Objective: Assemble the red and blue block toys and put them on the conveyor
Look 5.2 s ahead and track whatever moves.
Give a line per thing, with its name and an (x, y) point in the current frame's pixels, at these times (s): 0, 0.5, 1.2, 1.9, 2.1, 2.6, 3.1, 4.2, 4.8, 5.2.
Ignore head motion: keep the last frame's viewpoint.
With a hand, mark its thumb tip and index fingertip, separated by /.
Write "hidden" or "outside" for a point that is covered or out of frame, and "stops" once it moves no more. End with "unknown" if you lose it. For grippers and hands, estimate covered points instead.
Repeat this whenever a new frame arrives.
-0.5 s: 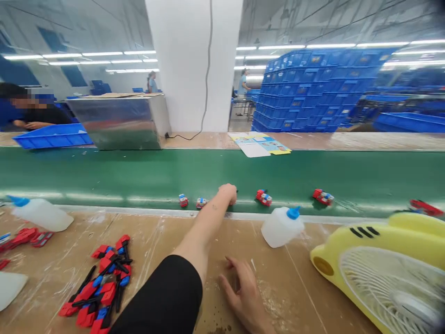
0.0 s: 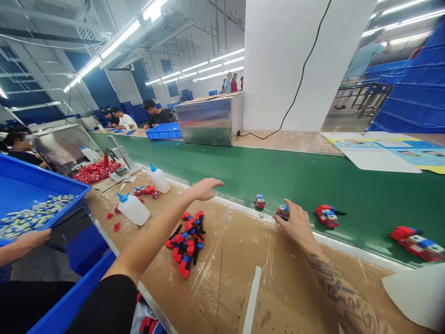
red and blue toy robot torso: (283, 212) (292, 221) (354, 328) outside outside outside (329, 295) (407, 253) stops
red and blue toy arm with black gun: hidden (179, 211) outside outside outside (302, 296) (301, 261) (400, 238) stops
red and blue toy robot torso: (260, 202) (260, 202) (260, 202) (260, 202) (260, 202) (260, 202) (260, 202) (312, 278) (309, 279) outside
red and blue toy arm with black gun: hidden (203, 205) (203, 205) (203, 205) (203, 205) (203, 205) (203, 205) (203, 205) (227, 226) (227, 227)
left hand: (216, 197)/(225, 188) (186, 217)/(180, 213) outside outside outside (308, 317)/(295, 280) (336, 304)/(311, 269) (269, 206)/(263, 194) (211, 214)/(210, 208) (226, 236)/(231, 229)
right hand: (277, 213)/(280, 203) (292, 221)/(292, 215) (360, 324)/(338, 298) outside/(351, 291) outside/(350, 299) outside/(338, 295) (314, 299)/(327, 279) (329, 281)/(316, 262) (323, 290)/(310, 263) outside/(356, 323)

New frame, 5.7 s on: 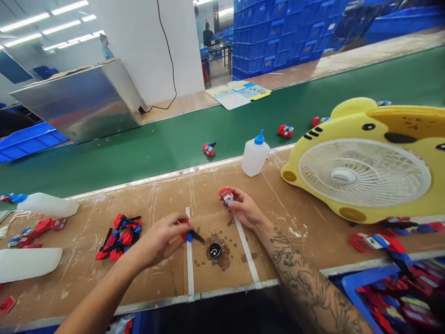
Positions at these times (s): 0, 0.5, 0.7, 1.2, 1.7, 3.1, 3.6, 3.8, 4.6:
red and blue toy robot torso: (227, 196) (227, 197) (227, 197) (225, 202) (219, 201) (177, 163) stops
red and blue toy arm with black gun: (189, 235) (217, 264) (218, 262) (206, 233) (205, 200) (178, 157) stops
white glue bottle with blue nozzle: (255, 157) (255, 157) (255, 157) (255, 157) (255, 157) hidden (251, 183) (253, 214) (259, 244)
left hand: (183, 234)/(195, 228) (217, 266)/(221, 265) (217, 264)/(220, 263) (204, 237)/(211, 227) (210, 207)/(206, 198) (191, 170)/(182, 159) (177, 192)/(180, 192) stops

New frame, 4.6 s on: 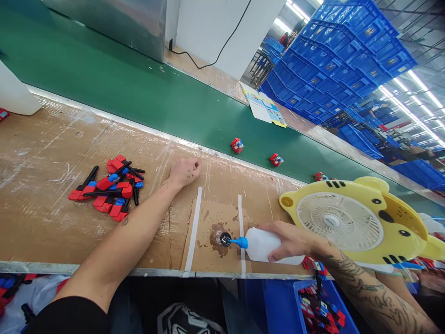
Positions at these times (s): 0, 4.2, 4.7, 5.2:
white glue bottle with blue nozzle: (270, 246) (298, 191) stops

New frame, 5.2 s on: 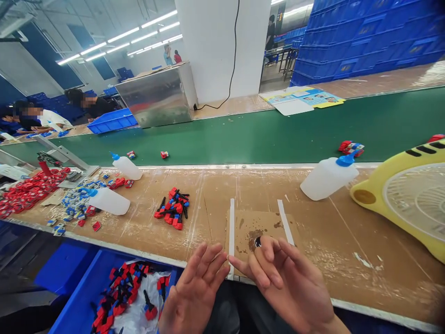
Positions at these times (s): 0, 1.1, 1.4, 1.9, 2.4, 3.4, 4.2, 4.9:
left hand: (168, 283)/(203, 246) (187, 318)/(205, 252) (194, 319)/(208, 254) (201, 319)/(209, 253) (202, 331)/(211, 259) (216, 260)/(203, 240) (205, 243)/(197, 231) (156, 213)/(158, 210)
right hand: (280, 235)/(276, 259) (284, 232)/(284, 257) (285, 230)/(282, 254) (280, 229)/(278, 252) (283, 227)/(282, 248) (266, 234)/(268, 257) (275, 231)/(276, 254) (219, 161)/(221, 163)

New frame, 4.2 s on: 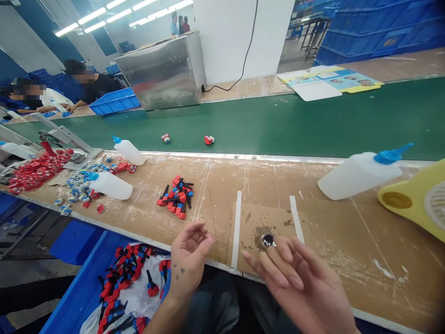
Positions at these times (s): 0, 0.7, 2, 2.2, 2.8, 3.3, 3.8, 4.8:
red and blue toy robot torso: (209, 140) (209, 140) (310, 199) (301, 192) (294, 191) (262, 203) (250, 208) (237, 156)
red and blue toy arm with black gun: hidden (164, 199) (256, 248) (257, 247) (255, 246) (239, 202) (244, 196) (240, 141)
left hand: (209, 238)/(201, 225) (158, 201)/(161, 197) (247, 249)/(271, 260) (248, 246)/(274, 256) (249, 244)/(273, 254) (254, 212)/(252, 198) (259, 202)/(256, 192) (245, 141)/(241, 139)
right hand: (293, 235)/(295, 263) (227, 149)/(228, 152) (338, 188)/(308, 185) (329, 191)/(312, 182) (334, 191)/(314, 185) (295, 207)/(284, 188) (269, 214)/(270, 191) (272, 177)/(278, 164)

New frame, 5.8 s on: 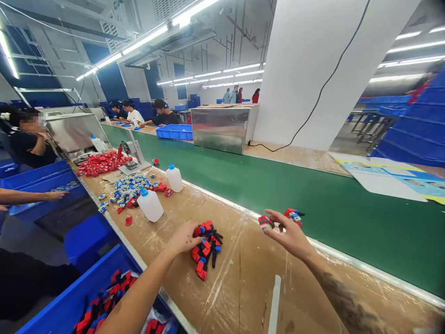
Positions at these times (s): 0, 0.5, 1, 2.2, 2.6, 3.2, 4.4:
red and blue toy robot torso: (266, 223) outside outside outside (340, 329) (340, 330) (305, 317)
red and blue toy arm with black gun: (198, 232) (195, 238) outside (317, 309) (326, 309) (323, 303) (333, 310)
left hand: (201, 240)/(205, 231) (202, 236)/(200, 233) outside (323, 326)/(316, 301) (338, 330)/(324, 300) outside/(332, 299) (314, 313)/(330, 305)
right hand: (265, 227)/(265, 212) outside/(336, 295) outside/(363, 318) outside/(358, 325) outside/(335, 313) outside/(362, 320) outside

